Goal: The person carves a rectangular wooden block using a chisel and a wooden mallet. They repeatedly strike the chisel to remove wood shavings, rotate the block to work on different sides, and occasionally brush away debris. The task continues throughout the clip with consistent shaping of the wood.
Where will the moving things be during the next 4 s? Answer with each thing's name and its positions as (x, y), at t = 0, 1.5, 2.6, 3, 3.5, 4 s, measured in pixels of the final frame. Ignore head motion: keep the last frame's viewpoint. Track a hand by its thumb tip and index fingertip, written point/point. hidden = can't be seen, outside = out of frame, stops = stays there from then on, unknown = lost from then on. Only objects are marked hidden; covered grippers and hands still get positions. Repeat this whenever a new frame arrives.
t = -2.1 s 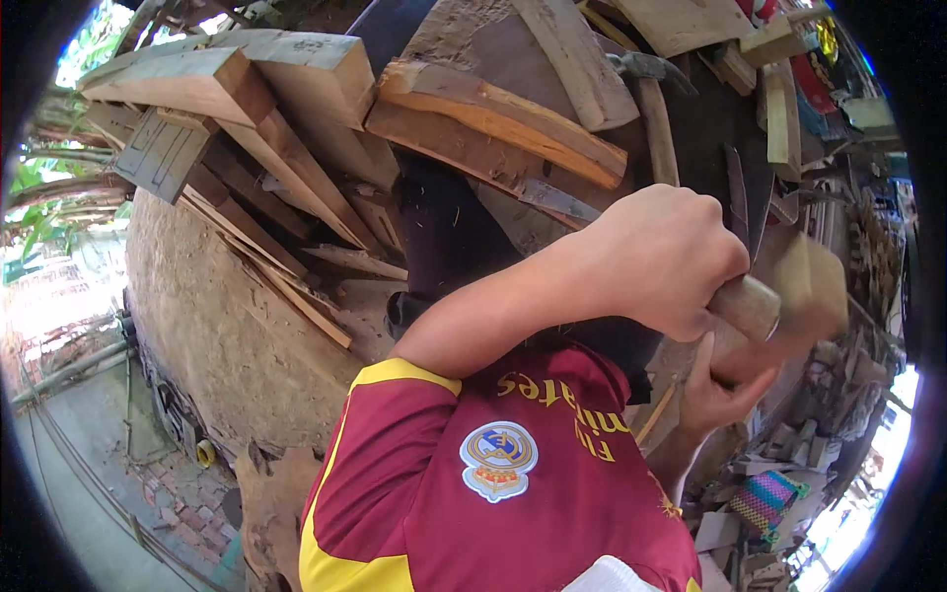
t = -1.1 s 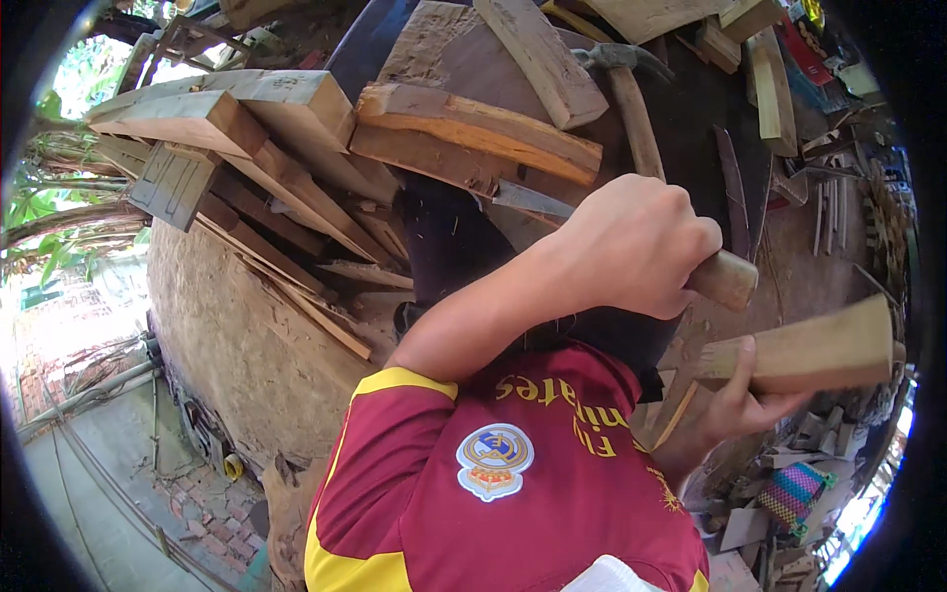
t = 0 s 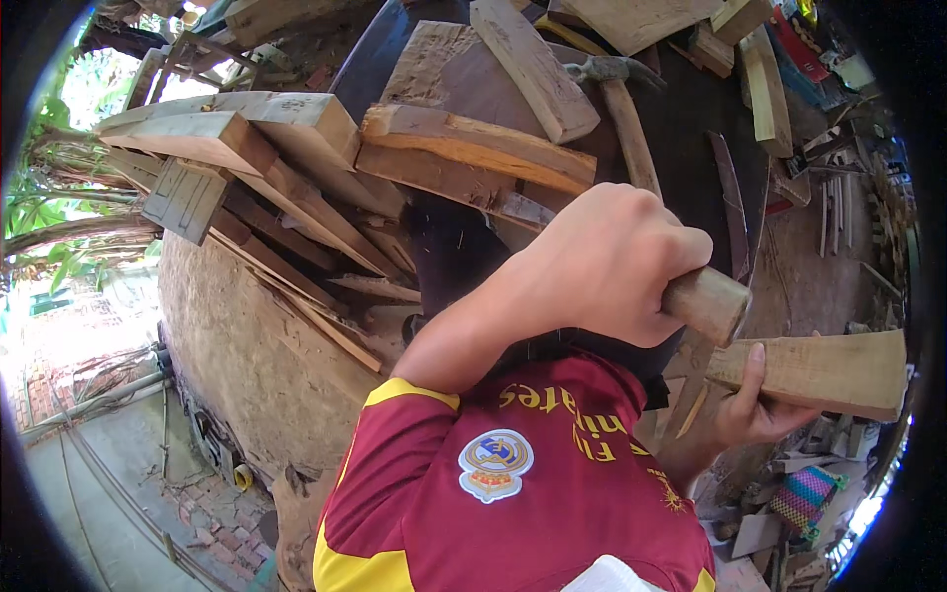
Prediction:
wood-handled chisel: (644, 269) (631, 230) (616, 213) (612, 205) (448, 253) (465, 209)
long pale wooden mallet block: (811, 373) (805, 328) (783, 309) (770, 319) (767, 303) (762, 294)
left hand: (663, 300)/(670, 271) (668, 274)/(661, 240) (666, 246)/(653, 219) (662, 240)/(653, 213) (489, 249)/(477, 227) (495, 194)/(468, 188)
right hand: (767, 346)/(832, 368) (751, 331)/(813, 346) (734, 306)/(786, 313) (725, 319)/(776, 325) (719, 307)/(773, 311) (704, 309)/(765, 300)

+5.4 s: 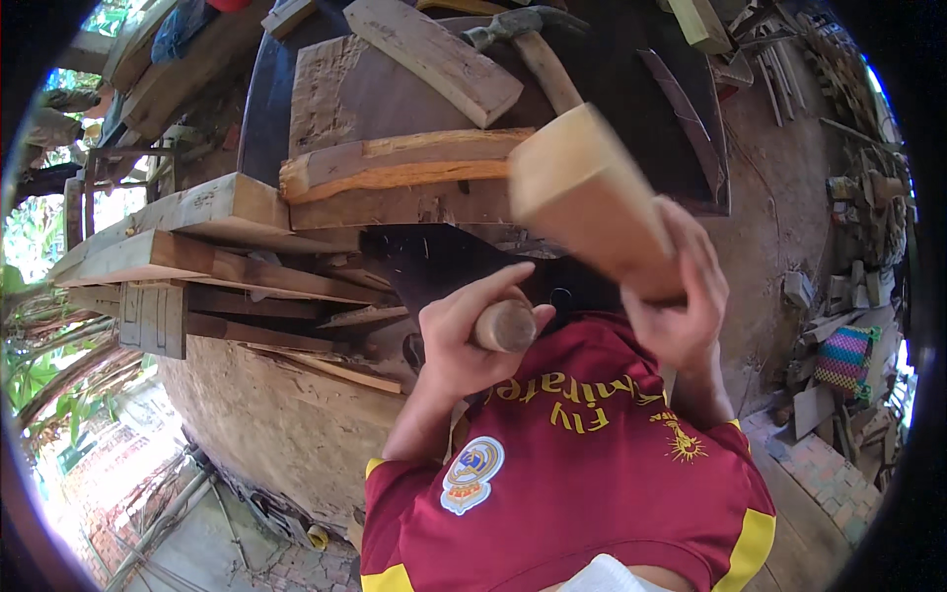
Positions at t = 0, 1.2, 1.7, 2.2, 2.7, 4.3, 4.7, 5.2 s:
wood-handled chisel: (496, 332) (244, 365) (278, 422) (280, 431) stops
long pale wooden mallet block: (599, 204) (650, 149) stops
orange-brown carved wooden block: (407, 160) (257, 283) (278, 376) (280, 391) stops
yellow-handled paintbrush: (451, 4) (451, 4) (432, 2) outside outside (288, 208) (282, 196) (423, 269)
left hand: (531, 304)/(520, 268) (278, 313)/(229, 251) (274, 404)/(241, 375) (279, 412)/(255, 390) (269, 411)/(245, 392) stops
right hand: (631, 268)/(661, 203) (709, 125)/(724, 94) (475, 10)/(469, 3) (444, 0)/outside outside (340, 141)/(364, 140) (362, 226)/(363, 219) (443, 258)/(433, 249)

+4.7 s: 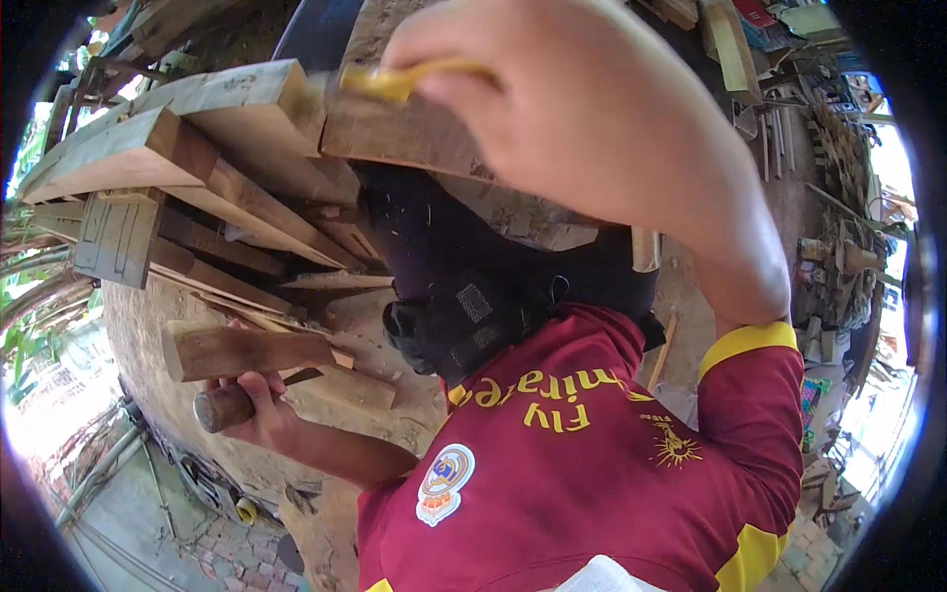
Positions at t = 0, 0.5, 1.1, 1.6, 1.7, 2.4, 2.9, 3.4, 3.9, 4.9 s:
wood-handled chisel: (246, 400) (243, 393) (241, 389) (241, 385) (242, 382) (251, 368) (248, 387) (246, 397) (242, 390) (432, 257)
orange-brown carved wooden block: (247, 351) (245, 346) (246, 341) (248, 336) (248, 333) (260, 312) (256, 332) (253, 340) (248, 333) (468, 197)
yellow-handled paintbrush: (397, 81) (436, 235) (394, 226) (402, 223) (439, 267) (493, 233) (437, 208) (450, 237) (481, 244) (561, 265)
left hand: (244, 375)/(211, 345) (244, 366)/(210, 344) (246, 362)/(214, 338) (248, 357)/(217, 333) (248, 355)/(217, 330) (261, 339)/(227, 302) (259, 361)/(218, 321) (255, 364)/(219, 342) (252, 360)/(207, 324) (470, 244)/(509, 180)
right hand: (458, 153)/(457, 146) (456, 228)/(445, 217) (412, 200)/(403, 190) (426, 223)/(423, 219) (450, 235)/(448, 232) (514, 219)/(512, 216) (444, 226)/(435, 218) (463, 245)/(451, 236) (449, 199)/(432, 181) (572, 285)/(565, 274)

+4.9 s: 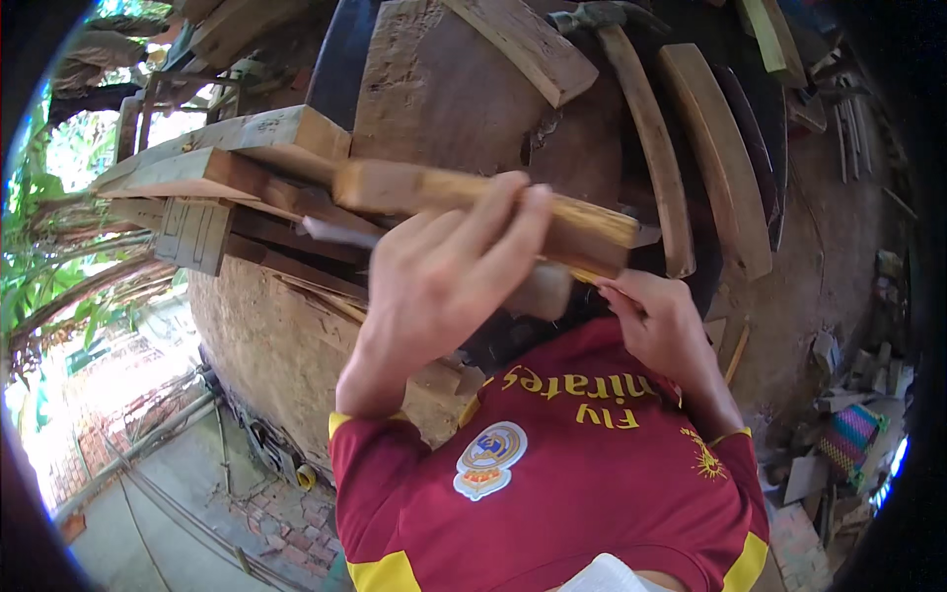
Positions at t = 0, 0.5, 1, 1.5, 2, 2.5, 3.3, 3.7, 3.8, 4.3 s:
wood-handled chisel: (451, 266) (271, 357) (295, 416) (305, 394) (312, 382) (308, 387) (319, 386) (321, 381) (321, 378) (407, 334)
orange-brown carved wooden block: (485, 210) (297, 279) (312, 365) (325, 344) (333, 332) (332, 338) (341, 341) (342, 336) (341, 333) (445, 280)
yellow-handled paintbrush: (589, 275) (677, 201) (367, 26) (427, 95) (605, 115) (323, 55) outside outside outside hidden
left hand: (492, 253)/(522, 193) (326, 305)/(277, 261) (333, 376)/(292, 368) (345, 356)/(303, 340) (349, 350)/(314, 334) (351, 354)/(312, 337) (358, 356)/(319, 340) (359, 356)/(323, 339) (360, 354)/(323, 336) (473, 312)/(450, 251)
right hand: (610, 294)/(604, 282) (731, 223)/(747, 204) outside (400, 21)/(394, 27) (589, 42)/(602, 93) (324, 12)/(336, 16) outside outside outside outside

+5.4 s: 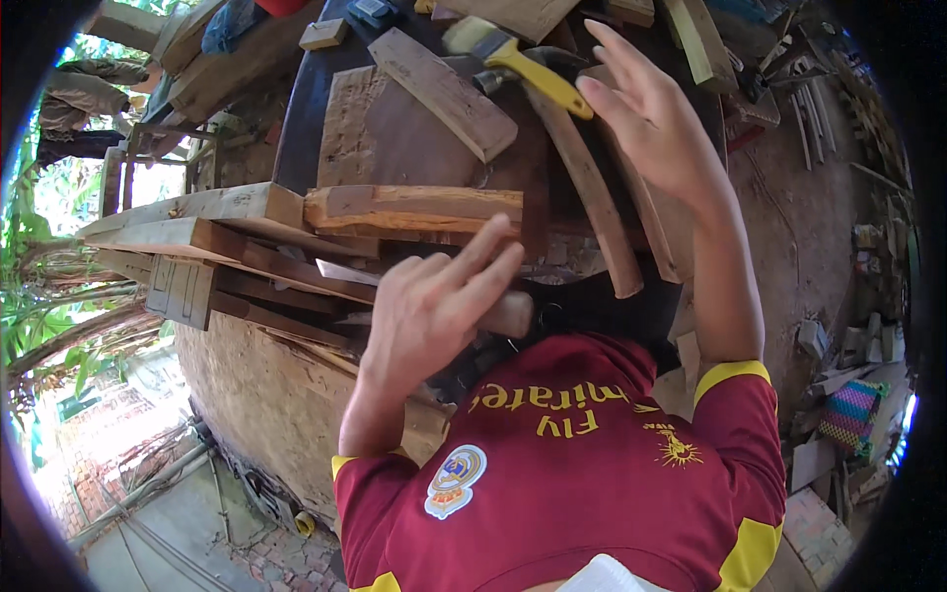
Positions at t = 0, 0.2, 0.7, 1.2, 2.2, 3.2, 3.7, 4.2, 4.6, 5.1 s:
wood-handled chisel: (441, 300) (481, 313) (541, 299) (532, 264) (507, 238) (495, 219) (492, 216) (483, 217) (483, 210) (490, 205)
long pale wooden mallet block: (648, 200) (648, 200) (648, 200) (684, 197) (751, 195) (692, 224) (751, 230) (771, 252) (783, 264) (783, 297)
left hand: (476, 300)/(507, 250) (533, 323)/(557, 283) (586, 327)/(622, 286) (577, 283)/(614, 235) (563, 245)/(564, 205) (552, 221)/(532, 208) (546, 219)/(534, 193) (515, 229)/(535, 187) (522, 220)/(511, 201) (529, 220)/(512, 200)
right hand: (593, 75)/(590, 31) (615, 178)/(619, 135) (667, 229)/(686, 186) unknown

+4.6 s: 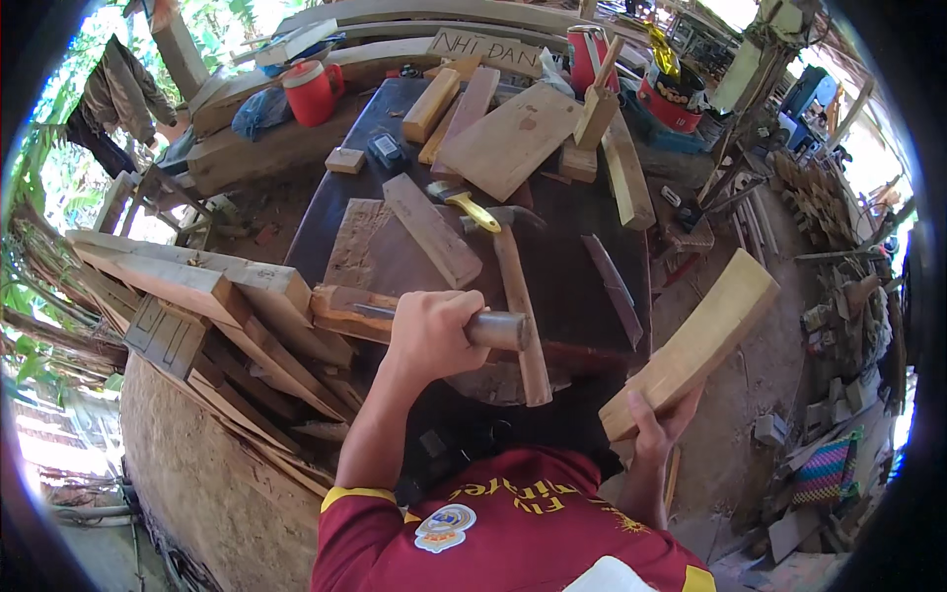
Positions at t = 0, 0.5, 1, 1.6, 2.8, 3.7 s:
wood-handled chisel: (451, 324) (457, 321) (455, 321) (443, 323) (428, 318) (437, 313)
long pale wooden mallet block: (695, 346) (701, 370) (620, 326) (610, 328) (627, 314) (617, 306)
left hand: (480, 334)/(474, 318) (485, 335)/(475, 317) (482, 337)/(469, 318) (473, 333)/(458, 317) (456, 322)/(440, 311) (442, 319)/(457, 302)
right hand: (633, 397)/(681, 351) (625, 393)/(696, 374) (580, 397)/(644, 357) (574, 402)/(631, 346) (615, 386)/(660, 326) (613, 383)/(654, 313)

